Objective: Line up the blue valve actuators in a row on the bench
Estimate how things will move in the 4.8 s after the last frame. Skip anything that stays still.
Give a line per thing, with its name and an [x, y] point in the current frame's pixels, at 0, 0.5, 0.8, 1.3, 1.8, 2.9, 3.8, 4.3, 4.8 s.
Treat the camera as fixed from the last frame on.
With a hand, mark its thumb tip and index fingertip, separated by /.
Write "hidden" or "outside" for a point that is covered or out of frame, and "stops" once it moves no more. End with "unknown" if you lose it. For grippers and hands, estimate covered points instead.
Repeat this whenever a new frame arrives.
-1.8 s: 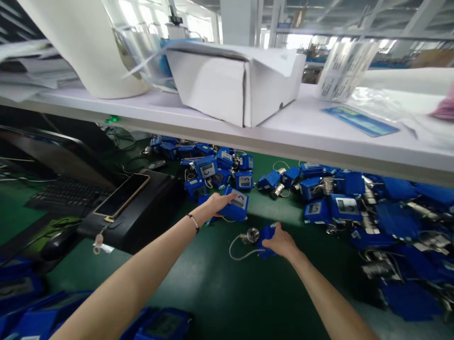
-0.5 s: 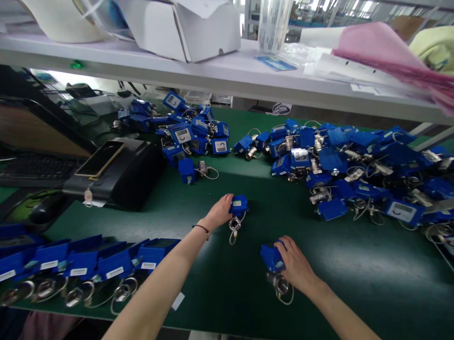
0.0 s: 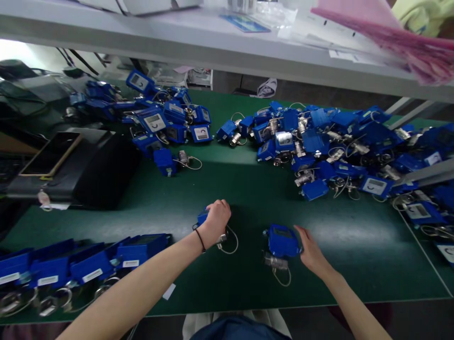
blue valve actuator: [206, 220] [224, 220] [224, 219] [235, 221] [238, 222] [224, 239] [213, 283] [222, 268] hidden
blue valve actuator: [283, 241] [280, 236] [266, 233] [272, 234] [272, 235] [251, 239] [246, 275] [251, 265] hidden
left hand: [235, 223]/[233, 214] [215, 235]/[217, 211] [208, 234]/[215, 209] [224, 231]/[233, 215] [230, 238]/[240, 217] [221, 231]/[223, 240] [205, 273]/[202, 266] [218, 252]/[221, 261] [174, 193]/[173, 183]
right hand: [295, 248]/[295, 228] [271, 241]/[289, 229] [269, 240]/[272, 222] [279, 237]/[275, 221] [278, 237]/[276, 221] [255, 231]/[253, 241] [254, 269]/[249, 267] [253, 254]/[253, 273] unknown

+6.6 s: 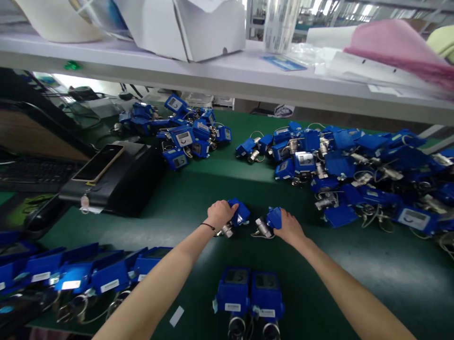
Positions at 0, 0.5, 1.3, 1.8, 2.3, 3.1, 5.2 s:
blue valve actuator: [238, 212] [241, 210] [246, 216] [225, 211] [217, 213] [223, 255] [300, 291]
blue valve actuator: [275, 218] [277, 216] [267, 221] [264, 219] [264, 227] [264, 246] [331, 294]
left hand: [238, 204]/[226, 209] [249, 215]/[237, 199] [254, 228]/[244, 201] [218, 217]/[220, 199] [212, 197]/[213, 214] [218, 276]/[211, 234] [293, 287]/[292, 286]
right hand: [275, 229]/[280, 209] [285, 227]/[277, 208] [277, 216]/[276, 210] [264, 222]/[269, 210] unknown

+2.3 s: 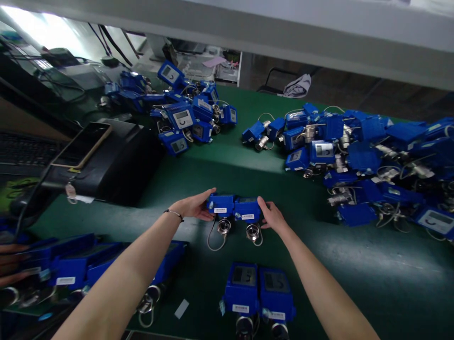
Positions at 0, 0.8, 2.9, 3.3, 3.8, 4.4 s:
blue valve actuator: [221, 206] [233, 263] [309, 294] stops
blue valve actuator: [277, 227] [283, 257] [344, 297] stops
blue valve actuator: hidden hidden [335, 222] [304, 240] [320, 205] [312, 203]
blue valve actuator: hidden hidden hidden hidden [361, 154] [378, 185]
left hand: [216, 189]/[217, 206] [228, 289]/[217, 235] [314, 302]/[308, 295] [310, 249]/[290, 226] [315, 225]/[303, 210] [305, 207]/[298, 193]

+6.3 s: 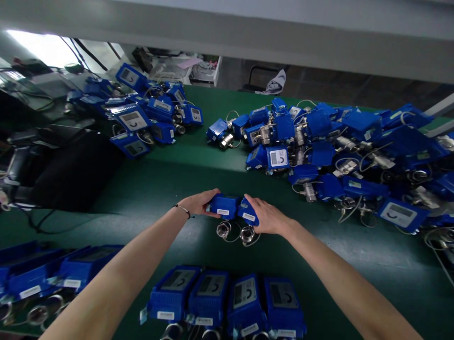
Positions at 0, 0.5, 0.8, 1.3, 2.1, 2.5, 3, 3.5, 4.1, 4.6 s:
blue valve actuator: [172, 293] [172, 293] [172, 293] [172, 293] [172, 293] [172, 293] [168, 301] [162, 303] [100, 302] outside
blue valve actuator: [209, 297] [209, 297] [209, 297] [209, 297] [209, 297] [209, 297] [209, 297] [203, 303] [150, 298] outside
blue valve actuator: [246, 305] [246, 305] [246, 305] [246, 305] [246, 305] [246, 305] [246, 305] [240, 303] [190, 296] [61, 281]
blue valve actuator: [283, 307] [283, 307] [283, 307] [283, 307] [283, 307] [283, 307] [281, 313] [275, 308] [220, 297] [87, 286]
blue valve actuator: [224, 209] [224, 214] [230, 237] [328, 301] [331, 303] [309, 300] [324, 306] stops
blue valve actuator: [248, 212] [252, 215] [267, 244] [409, 317] [375, 314] [353, 320] [358, 329] stops
right hand: [255, 234]/[253, 196] [257, 209]/[252, 219] [274, 269]/[273, 221] [432, 314]/[393, 291] [376, 295]/[382, 323] [356, 299]/[356, 328] outside/[280, 299] [268, 321]/[259, 287] [217, 311]/[213, 282] [87, 302]/[75, 271]

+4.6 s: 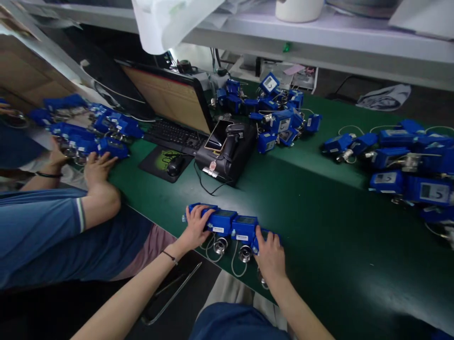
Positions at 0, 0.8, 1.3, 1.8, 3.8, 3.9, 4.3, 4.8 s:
blue valve actuator: [201, 213] [211, 213] [218, 212] [218, 212] hidden hidden hidden hidden
blue valve actuator: [222, 222] [220, 213] [220, 213] [220, 213] hidden hidden hidden hidden
blue valve actuator: [245, 229] [232, 216] stops
blue valve actuator: [266, 240] [179, 190] stops
blue valve actuator: outside outside outside [365, 288] [209, 199] stops
blue valve actuator: outside outside outside [411, 319] [219, 216] stops
blue valve actuator: [267, 143] [267, 143] [267, 143] [267, 143] [269, 139] [271, 138] [294, 173] [309, 220]
blue valve actuator: [335, 146] [335, 146] [335, 146] [335, 146] [328, 145] [326, 148] [335, 191] [345, 220]
left hand: [208, 229]/[214, 211] [277, 269]/[283, 244] outside [397, 313]/[396, 296] [272, 142]/[268, 134] [276, 144]/[272, 136] [301, 177]/[293, 171] [312, 209]/[300, 222]
right hand: [259, 250]/[257, 226] [389, 302]/[392, 279] unknown

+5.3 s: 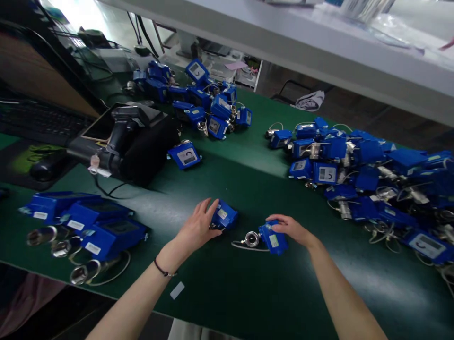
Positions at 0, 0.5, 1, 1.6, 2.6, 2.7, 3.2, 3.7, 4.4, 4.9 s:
blue valve actuator: [223, 216] [225, 215] [214, 234] [224, 234] [210, 265] [207, 293] [175, 301] [110, 258] [55, 239] [54, 237]
blue valve actuator: [274, 237] [275, 234] [276, 235] [277, 240] [239, 268] [243, 291] [209, 291] [141, 265] [90, 249] [90, 249]
left hand: [218, 229]/[220, 200] [223, 226]/[231, 209] [212, 246]/[210, 223] [220, 246]/[221, 224] [199, 278]/[205, 254] [194, 313]/[198, 264] [159, 309]/[163, 275] [100, 237]/[103, 238] [49, 250]/[45, 224] [127, 264]/[120, 242]
right hand: [275, 230]/[268, 220] [269, 245]/[286, 222] [261, 242]/[266, 227] [280, 219]/[283, 230] [247, 282]/[245, 260] [252, 311]/[252, 266] [225, 296]/[229, 267] [167, 245]/[158, 269] [148, 197]/[157, 198] [178, 156]/[184, 158]

